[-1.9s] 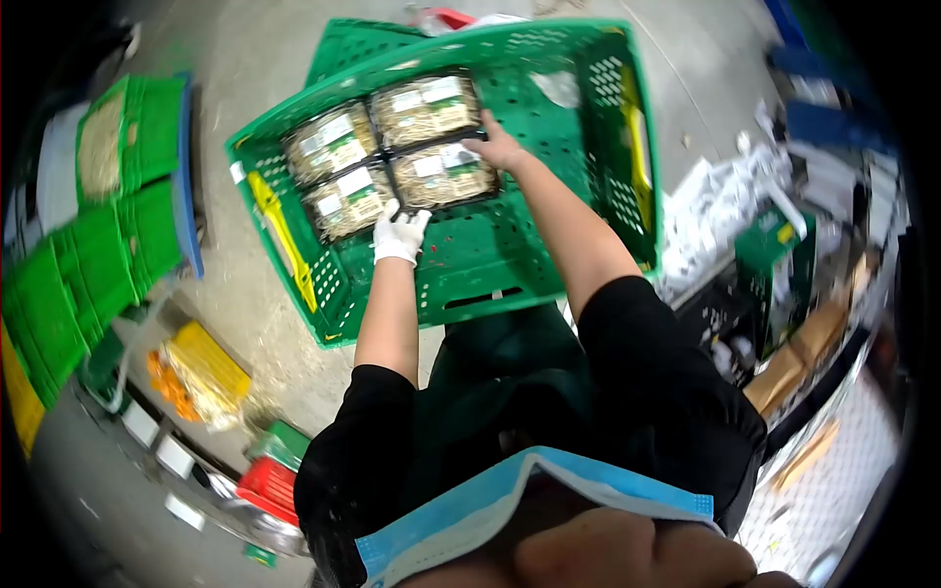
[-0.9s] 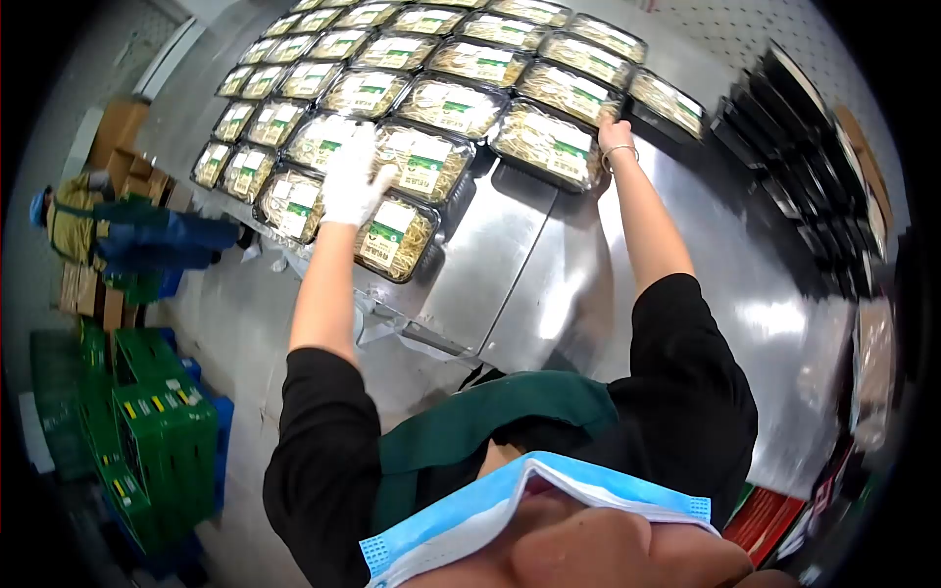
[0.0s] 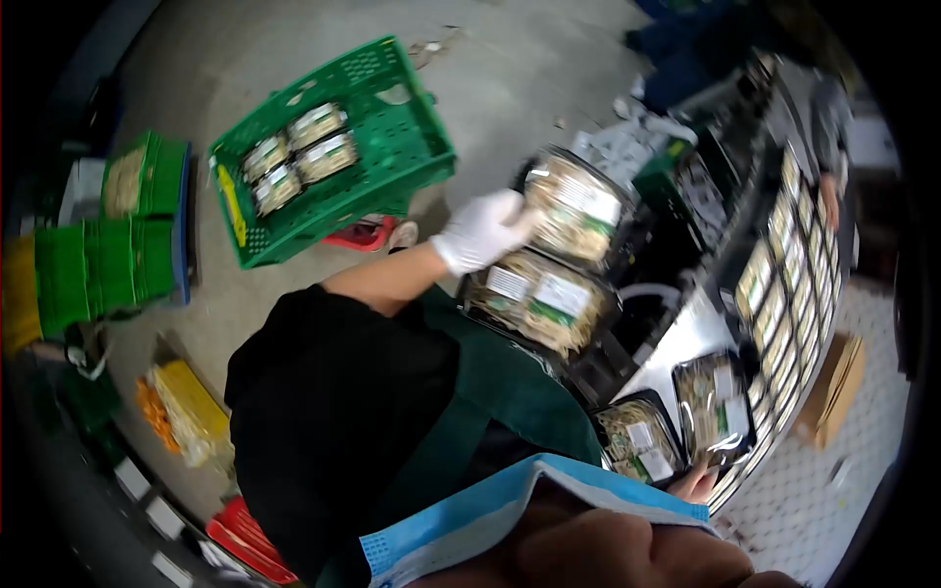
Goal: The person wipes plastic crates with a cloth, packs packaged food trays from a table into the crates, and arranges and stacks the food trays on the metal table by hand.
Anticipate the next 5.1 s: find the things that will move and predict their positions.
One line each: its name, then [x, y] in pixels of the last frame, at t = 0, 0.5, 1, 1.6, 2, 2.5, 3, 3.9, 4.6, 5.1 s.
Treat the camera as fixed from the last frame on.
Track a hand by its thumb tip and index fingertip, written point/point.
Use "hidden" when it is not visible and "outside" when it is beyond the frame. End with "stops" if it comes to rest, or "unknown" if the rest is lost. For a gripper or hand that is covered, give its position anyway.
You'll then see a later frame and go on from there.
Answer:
labeled sprout tray: [576, 209] [245, 183] [274, 204] [287, 220] [287, 220] [287, 220] [287, 220] [287, 220] [287, 220] hidden
labeled sprout tray: [537, 301] [252, 192] [314, 157] [342, 195] hidden hidden hidden [339, 191] stops
labeled sprout tray: [715, 407] [384, 96] [377, 96] [377, 96] [377, 96] [377, 96] [377, 96] [377, 96] [377, 96] hidden
labeled sprout tray: [640, 441] [393, 135] [385, 132] [385, 132] [385, 132] [385, 132] [385, 132] [385, 132] hidden hidden
labeled sprout tray: hidden hidden hidden hidden [774, 327] [746, 427] [734, 446] [652, 191] [257, 142] [244, 131]
labeled sprout tray: hidden hidden hidden hidden [754, 288] [724, 391] [691, 430] [589, 281] [280, 178] [279, 193]
labeled sprout tray: hidden hidden hidden hidden [742, 505] [730, 507] [725, 516] [771, 396] [376, 114] [354, 116]
labeled sprout tray: hidden hidden hidden hidden [734, 491] [720, 491] [714, 491] [699, 424] [387, 156] [364, 138]
left hand: [536, 223]/[509, 229] [233, 195]/[239, 198] [258, 210]/[259, 222] [344, 220]/[348, 206] [512, 137]/[525, 124] [763, 424]/[775, 429] [742, 441]/[763, 427] [624, 216]/[588, 215] [245, 156]/[241, 169] [272, 152]/[260, 145]
right hand: [704, 459]/[700, 453] [376, 91]/[393, 89] [337, 142]/[352, 141] [414, 162]/[420, 160] [671, 453]/[673, 453] [708, 519]/[699, 522] [701, 522]/[693, 526] [752, 452]/[747, 465] [401, 107]/[413, 111] [336, 175]/[338, 164]

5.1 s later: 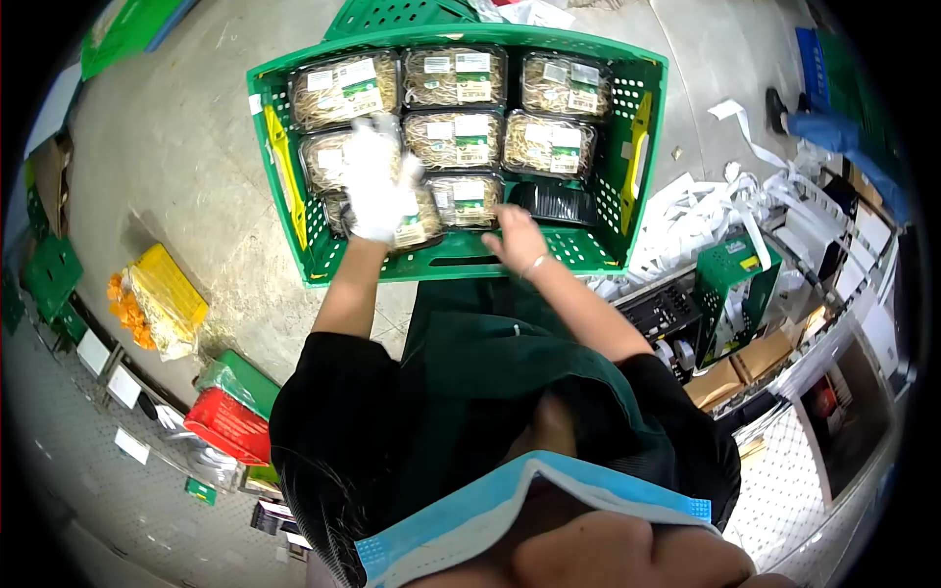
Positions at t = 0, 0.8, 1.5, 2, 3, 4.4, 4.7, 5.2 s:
labeled sprout tray: [553, 203] [580, 220] hidden hidden hidden hidden hidden hidden
labeled sprout tray: hidden hidden [700, 467] [695, 446] [556, 177] hidden hidden hidden
labeled sprout tray: hidden hidden [697, 490] [687, 468] [559, 294] hidden hidden hidden
labeled sprout tray: hidden hidden [656, 501] [655, 491] [713, 327] hidden hidden hidden
labeled sprout tray: hidden hidden [659, 487] [655, 473] [659, 372] hidden hidden hidden
labeled sprout tray: hidden hidden hidden hidden hidden [748, 448] [747, 442] [772, 432]
labeled sprout tray: hidden hidden hidden hidden hidden [752, 390] [738, 382] [697, 378]
labeled sprout tray: hidden hidden hidden hidden hidden [692, 472] [695, 467] [723, 464]
left hand: [406, 167]/[381, 137] [557, 227]/[568, 201] [706, 466]/[715, 473] [716, 451]/[722, 440] [548, 241]/[509, 258] [764, 437]/[774, 436] [760, 435]/[764, 421] [748, 414]/[736, 420]
right hand: [495, 236]/[499, 213] [659, 406]/[664, 400] [629, 498]/[620, 496] [640, 487]/[635, 486] [717, 373]/[719, 367] [673, 472]/[667, 472] [677, 473]/[668, 470] [708, 475]/[701, 474]

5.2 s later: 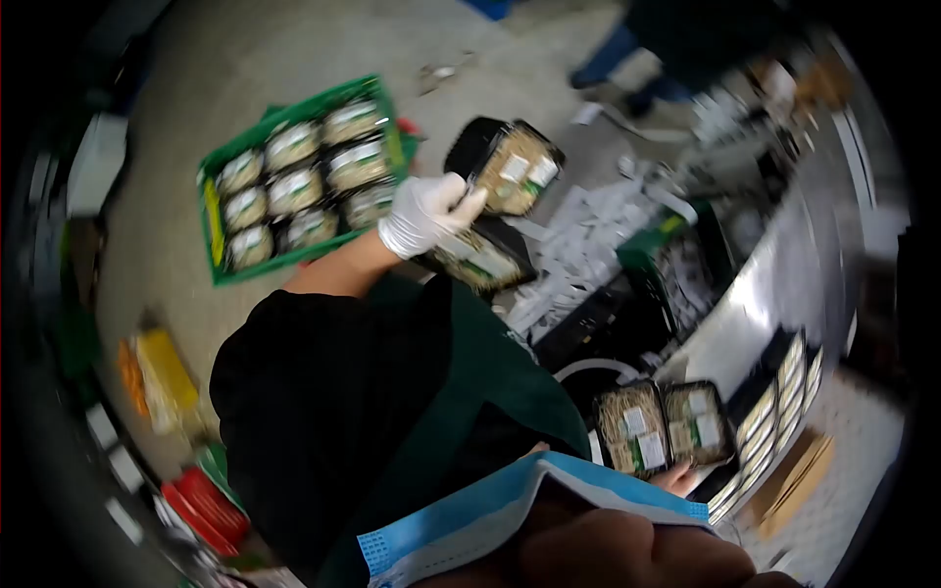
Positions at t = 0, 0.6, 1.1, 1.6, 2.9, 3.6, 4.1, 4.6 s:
labeled sprout tray: [515, 169] [278, 184] [224, 166] stops
labeled sprout tray: [478, 256] [293, 229] stops
labeled sprout tray: [698, 423] [343, 159] [282, 133] [280, 142] stops
labeled sprout tray: [634, 429] [360, 209] stops
labeled sprout tray: hidden hidden hidden hidden [617, 450] [632, 457] [372, 269] [275, 183]
labeled sprout tray: hidden hidden hidden hidden [718, 527] [673, 523] [584, 433] [245, 207]
labeled sprout tray: hidden hidden hidden hidden [718, 504] [638, 512] [548, 483] [301, 253]
left hand: [479, 197]/[446, 205] [251, 204]/[253, 213] [232, 170]/[233, 172] [302, 229]/[313, 201] [667, 444]/[671, 436] [653, 447]/[649, 438] [342, 270]/[335, 236] [277, 184]/[267, 166]
right hand: [684, 459]/[677, 465] [366, 154]/[374, 161] [275, 166]/[278, 160] [409, 248]/[420, 240] [681, 521]/[674, 522] [652, 543]/[648, 536] [603, 484]/[605, 498] [292, 233]/[293, 232]

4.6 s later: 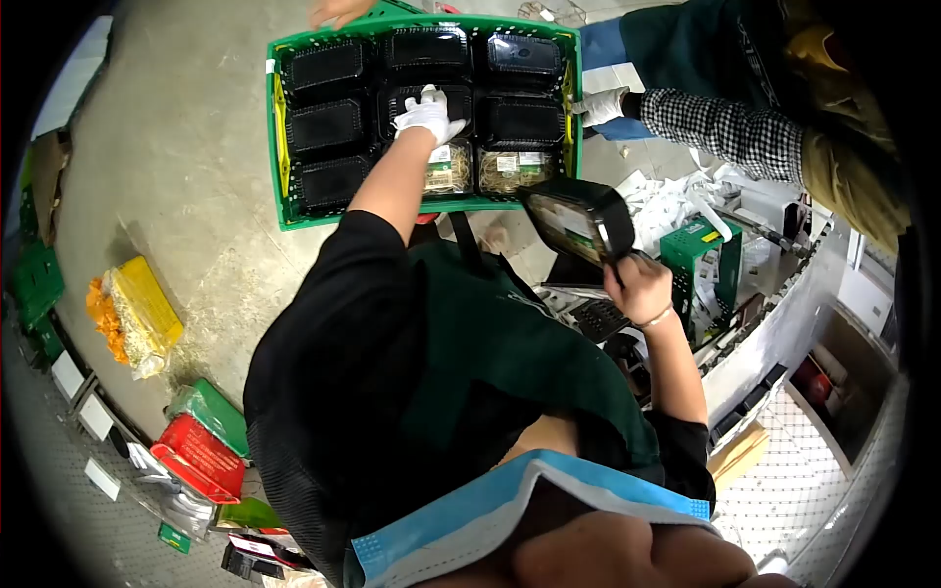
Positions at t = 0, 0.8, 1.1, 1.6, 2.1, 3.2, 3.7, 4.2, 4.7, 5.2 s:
green folding crate: [380, 12] [380, 12] [380, 12] [380, 12] [380, 12] [402, 73] [403, 64] [420, 61] [405, 61] [418, 66]
labeled sprout tray: [576, 220] [520, 168] [440, 161] [467, 176] hidden hidden hidden hidden hidden hidden
labeled sprout tray: [581, 273] [536, 170] [523, 172] [523, 172] hidden hidden hidden hidden hidden hidden
left hand: [453, 121]/[433, 89] [464, 200]/[467, 136] [473, 198]/[470, 161] [421, 185]/[428, 137] [472, 265]/[474, 256] [291, 205]/[295, 210] [379, 67]/[376, 56] [381, 83]/[372, 78] [308, 55]/[297, 63] [289, 80]/[281, 90]
right hand: [610, 266]/[626, 275] [539, 200]/[547, 192] [559, 215]/[562, 209] [564, 262]/[564, 263] [554, 329]/[555, 326] [423, 102]/[428, 76] [406, 113]/[399, 118] [489, 8]/[484, 11] [469, 123]/[482, 122] [563, 145]/[570, 146]

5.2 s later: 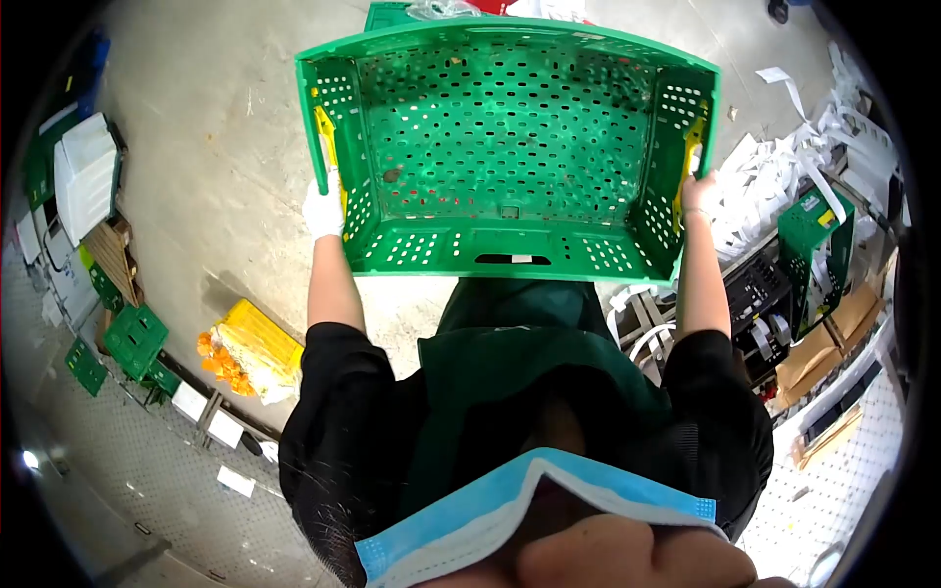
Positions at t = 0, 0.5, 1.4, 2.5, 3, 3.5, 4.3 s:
green folding crate: [507, 150] [484, 185] [504, 179] [664, 368] stops
left hand: [334, 171]/[331, 178] [347, 212]/[343, 213] [351, 229]/[343, 226] [621, 521]/[636, 527] [655, 524]/[656, 522] [665, 518]/[665, 517] [658, 520]/[663, 515]
right hand: [691, 175]/[698, 175] [614, 176]/[631, 153] [567, 52]/[594, 37] [546, 524]/[545, 522] [596, 536]/[595, 534] [607, 530]/[604, 527] [597, 532]/[597, 530]

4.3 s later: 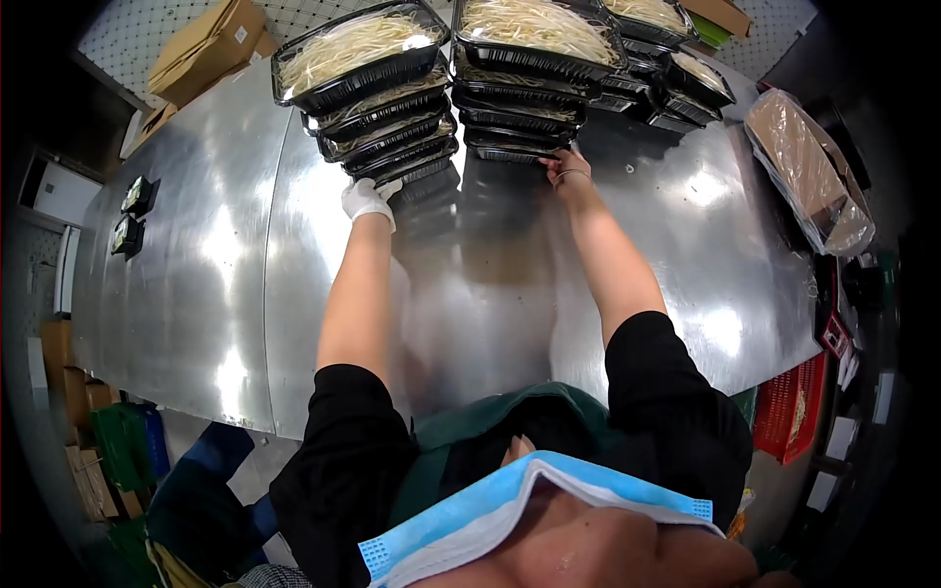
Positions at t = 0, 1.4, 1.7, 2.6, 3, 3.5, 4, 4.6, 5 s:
black tray of sprouts: [357, 56] [346, 63] [265, 167] [283, 418] [298, 410] stops
black tray of sprouts: [375, 106] [372, 109] [321, 195] [253, 339] stops
black tray of sprouts: [537, 32] [521, 20] [471, 101] [282, 231] [240, 237] [215, 246] stops
black tray of sprouts: [526, 85] [517, 78] [471, 177] [312, 252] [294, 275] [335, 303] [335, 303] [335, 303] [349, 313]
black tray of sprouts: [385, 135] [380, 121] [380, 121] [380, 121] [380, 121] [374, 110] [282, 160] [290, 221] [290, 221]
black tray of sprouts: [397, 156] [395, 150] [395, 150] [395, 150] [395, 150] [395, 150] [436, 241] [431, 249] [424, 235]
black tray of sprouts: [520, 115] [511, 90] [511, 90] [511, 90] [511, 90] [511, 90] [511, 90] [575, 185] [606, 278]
left hand: [368, 179]/[361, 176] [278, 97]/[293, 91] [220, 204]/[243, 185] [251, 396]/[226, 389] [268, 237]/[237, 216] [320, 186]/[329, 193] [246, 194]/[251, 194] [476, 274]/[454, 215] [392, 340]/[352, 356]
right hand: [558, 148]/[560, 144] [583, 67]/[590, 74] [562, 139]/[557, 133] [348, 233]/[348, 230] [353, 264]/[353, 262] [428, 95]/[437, 108] [498, 243]/[507, 252] [620, 189]/[620, 190] [590, 146]/[593, 156]

